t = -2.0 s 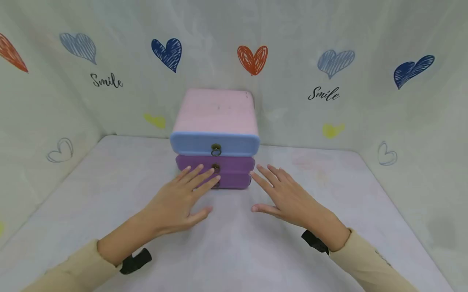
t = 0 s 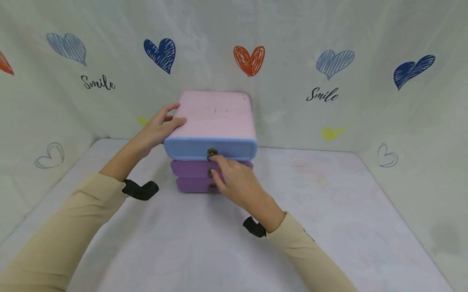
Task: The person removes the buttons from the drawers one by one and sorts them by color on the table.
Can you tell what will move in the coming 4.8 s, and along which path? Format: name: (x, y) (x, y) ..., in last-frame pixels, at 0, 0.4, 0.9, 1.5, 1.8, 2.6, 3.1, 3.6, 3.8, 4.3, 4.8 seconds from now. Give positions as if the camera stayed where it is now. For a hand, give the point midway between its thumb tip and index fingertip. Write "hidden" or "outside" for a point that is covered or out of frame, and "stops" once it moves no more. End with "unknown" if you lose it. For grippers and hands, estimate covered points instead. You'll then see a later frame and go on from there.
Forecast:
light blue plastic drawer: (211, 148) (211, 149) (211, 151) (210, 158) (210, 161) (210, 170) (210, 174) (210, 176) (211, 178) (211, 180) (210, 184)
right hand: (209, 166) (208, 166) (208, 171) (209, 182) (209, 186) (208, 200) (207, 208) (206, 213) (205, 217) (206, 226) (207, 240)

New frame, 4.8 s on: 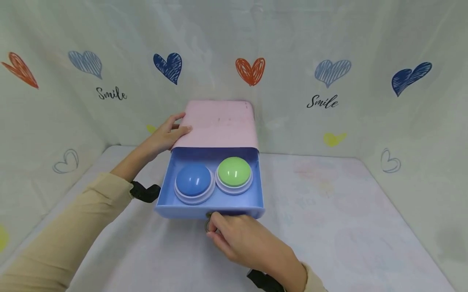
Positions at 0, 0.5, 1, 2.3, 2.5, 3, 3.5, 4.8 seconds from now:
green dome button: (234, 174) (234, 174) (234, 174) (234, 174) (234, 174) (234, 174) (232, 179) (253, 169)
right hand: (209, 238) (208, 246) (207, 248) (240, 195) (234, 189) (224, 187) (222, 187) (247, 175)

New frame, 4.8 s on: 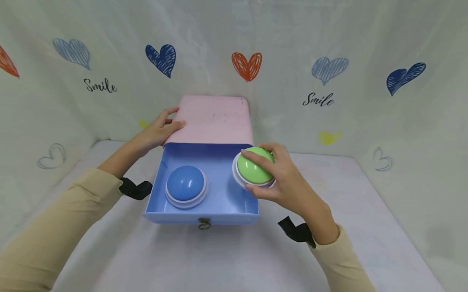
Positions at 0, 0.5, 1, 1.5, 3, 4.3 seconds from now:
green dome button: (254, 168) (283, 169) (277, 171) (269, 180) stops
right hand: (243, 173) (274, 171) (270, 173) (260, 181) (264, 184) (254, 185)

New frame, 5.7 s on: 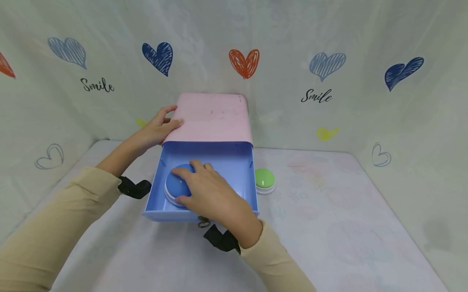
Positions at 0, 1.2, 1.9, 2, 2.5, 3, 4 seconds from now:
blue dome button: (184, 183) (187, 180) (208, 169) (215, 167) (248, 164) (273, 165) (301, 168)
right hand: (170, 186) (172, 181) (195, 170) (201, 169) (236, 166) (264, 164) (297, 166)

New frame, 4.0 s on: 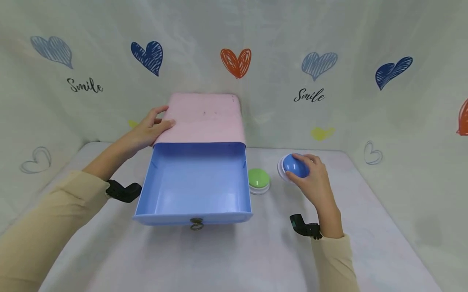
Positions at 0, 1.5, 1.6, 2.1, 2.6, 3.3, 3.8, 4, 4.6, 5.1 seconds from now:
blue dome button: (294, 168) (287, 179) stops
right hand: (291, 165) (285, 175) (284, 176) (285, 176) (285, 177) (293, 176) (278, 177) (264, 190) (206, 243) (191, 247)

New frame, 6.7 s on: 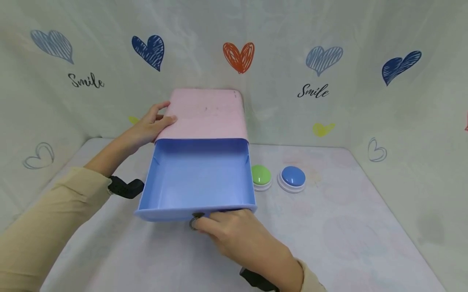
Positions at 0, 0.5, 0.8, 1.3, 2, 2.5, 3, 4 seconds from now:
light blue plastic drawer: (199, 180) (200, 176) (199, 171) (198, 163) (200, 155) (201, 148) stops
right hand: (197, 231) (197, 219) (194, 212) (193, 192) (195, 172) (198, 164) (199, 164) (200, 184)

